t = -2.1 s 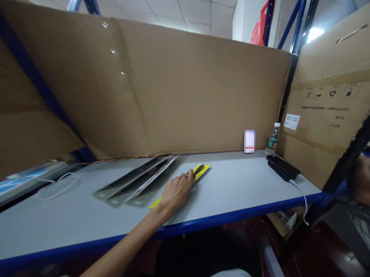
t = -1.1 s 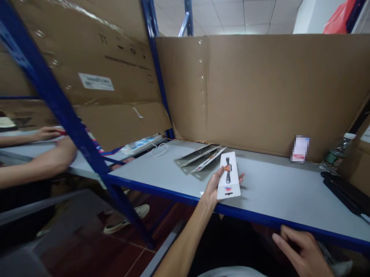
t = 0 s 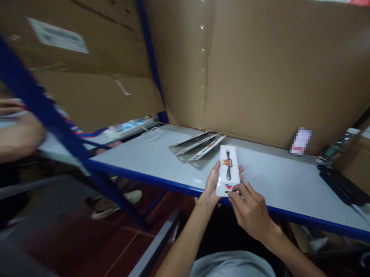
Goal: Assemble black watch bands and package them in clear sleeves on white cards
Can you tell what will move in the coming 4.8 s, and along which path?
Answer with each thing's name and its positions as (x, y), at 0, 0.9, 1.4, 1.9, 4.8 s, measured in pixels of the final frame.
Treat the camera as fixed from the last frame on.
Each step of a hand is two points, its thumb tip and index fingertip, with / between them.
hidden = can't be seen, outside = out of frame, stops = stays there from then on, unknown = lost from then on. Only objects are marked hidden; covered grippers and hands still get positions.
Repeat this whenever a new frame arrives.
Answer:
white product card with tool picture: (228, 170) (228, 205) (229, 183) (227, 170) (331, 203)
black band-shaped tool: hidden (225, 158) (223, 153) hidden (224, 168)
clear plastic sleeve: hidden (231, 157) hidden hidden (230, 166)
right hand: (234, 195)/(227, 196) (241, 235)/(233, 246) (232, 209)/(232, 204) (229, 192)/(227, 187) (344, 232)/(342, 223)

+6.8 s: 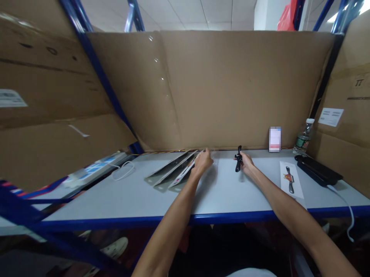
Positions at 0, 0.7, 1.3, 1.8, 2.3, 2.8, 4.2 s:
clear plastic sleeve: (213, 163) (214, 167) (220, 164) (223, 161) (217, 164) (223, 164) (224, 160)
left hand: (209, 160)/(209, 152) (209, 163)/(211, 153) (212, 158)/(211, 156) (225, 155)/(227, 157) (213, 163)/(214, 156) (216, 161)/(216, 163) (220, 160)/(219, 160)

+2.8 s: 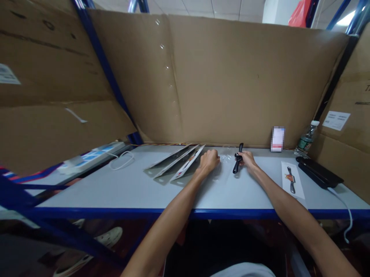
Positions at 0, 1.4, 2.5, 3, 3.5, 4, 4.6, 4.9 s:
black band-shaped tool: (238, 158) (235, 157) (249, 148) (259, 143) (239, 154) (231, 151) stops
clear plastic sleeve: (226, 160) (227, 156) (257, 181) (272, 171) stops
left hand: (218, 157)/(217, 158) (221, 156)/(221, 156) (241, 158)/(241, 160) (258, 175)/(257, 169) (234, 150)/(239, 159) (232, 153)/(232, 161) (228, 157)/(227, 160) (228, 160)/(227, 160)
right hand: (238, 153)/(238, 154) (236, 153)/(235, 154) (248, 140)/(246, 142) (258, 135)/(255, 136) (241, 148)/(240, 148) (236, 150)/(237, 152) (233, 151)/(230, 157) (233, 153)/(232, 156)

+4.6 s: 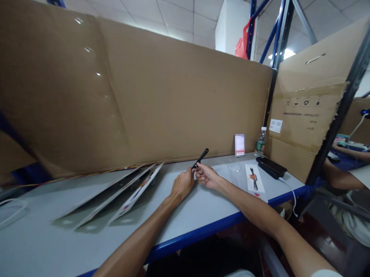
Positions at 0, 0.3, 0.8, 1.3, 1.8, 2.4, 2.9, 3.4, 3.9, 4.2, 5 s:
left hand: (193, 171)/(192, 174) (193, 174)/(192, 175) (200, 175)/(198, 172) (197, 169)/(198, 173) (198, 169)/(197, 174) (195, 171)/(196, 177) stops
right hand: (197, 163)/(194, 171) (197, 165)/(197, 169) (198, 164)/(199, 168) (195, 164)/(199, 167) (197, 166)/(200, 162) (199, 166)/(198, 165) (201, 168)/(196, 170) (201, 168)/(193, 168) (201, 168)/(194, 169) (202, 168)/(194, 167) (203, 169)/(196, 170)

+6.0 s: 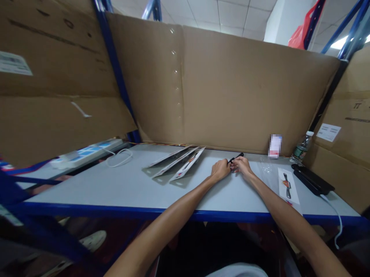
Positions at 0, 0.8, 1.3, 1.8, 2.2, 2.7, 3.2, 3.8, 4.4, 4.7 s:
black band-shaped tool: (232, 161) (231, 162) (232, 161) (231, 161) (230, 155) (232, 163) (248, 159) (248, 159) (246, 156) (245, 155)
packaged black tool on white card: (188, 165) (188, 165) (188, 165) (188, 165) (188, 165) (188, 165) (188, 165) (190, 162) (194, 165) (195, 167)
left hand: (230, 163)/(228, 166) (228, 163)/(227, 165) (227, 162)/(227, 164) (227, 162)/(226, 164) (225, 154)/(224, 158) (224, 152)/(224, 159) (225, 160)/(226, 161) (204, 159)/(199, 159) unknown
right hand: (232, 160)/(233, 160) (235, 166)/(232, 164) (237, 164)/(234, 162) (236, 165)/(234, 163) (242, 159)/(241, 151) (239, 166)/(237, 166) (252, 166)/(250, 164) (251, 166)/(251, 166) (248, 159)/(246, 160) (247, 159)/(245, 161)

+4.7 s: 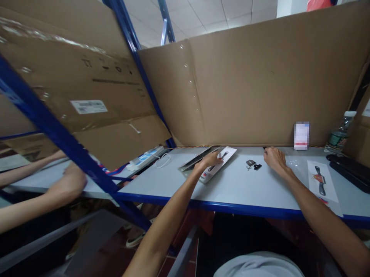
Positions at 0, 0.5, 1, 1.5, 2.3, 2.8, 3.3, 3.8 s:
black band-shaped tool: (265, 149) (265, 149) (270, 158) stops
packaged black tool on white card: (218, 164) (219, 167) (221, 152) (220, 151) (222, 154) (214, 156) (223, 156) (228, 164)
left hand: (222, 162)/(222, 156) (225, 162)/(222, 162) (222, 145)/(227, 146) (211, 140)/(225, 139) (216, 144)/(226, 142) unknown
right hand: (268, 153)/(266, 155) (264, 154)/(263, 156) (256, 152)/(254, 154) (232, 166)/(230, 164) (230, 168)/(227, 167) (226, 163)/(226, 165) (232, 168)/(233, 171) (243, 181)/(236, 183)

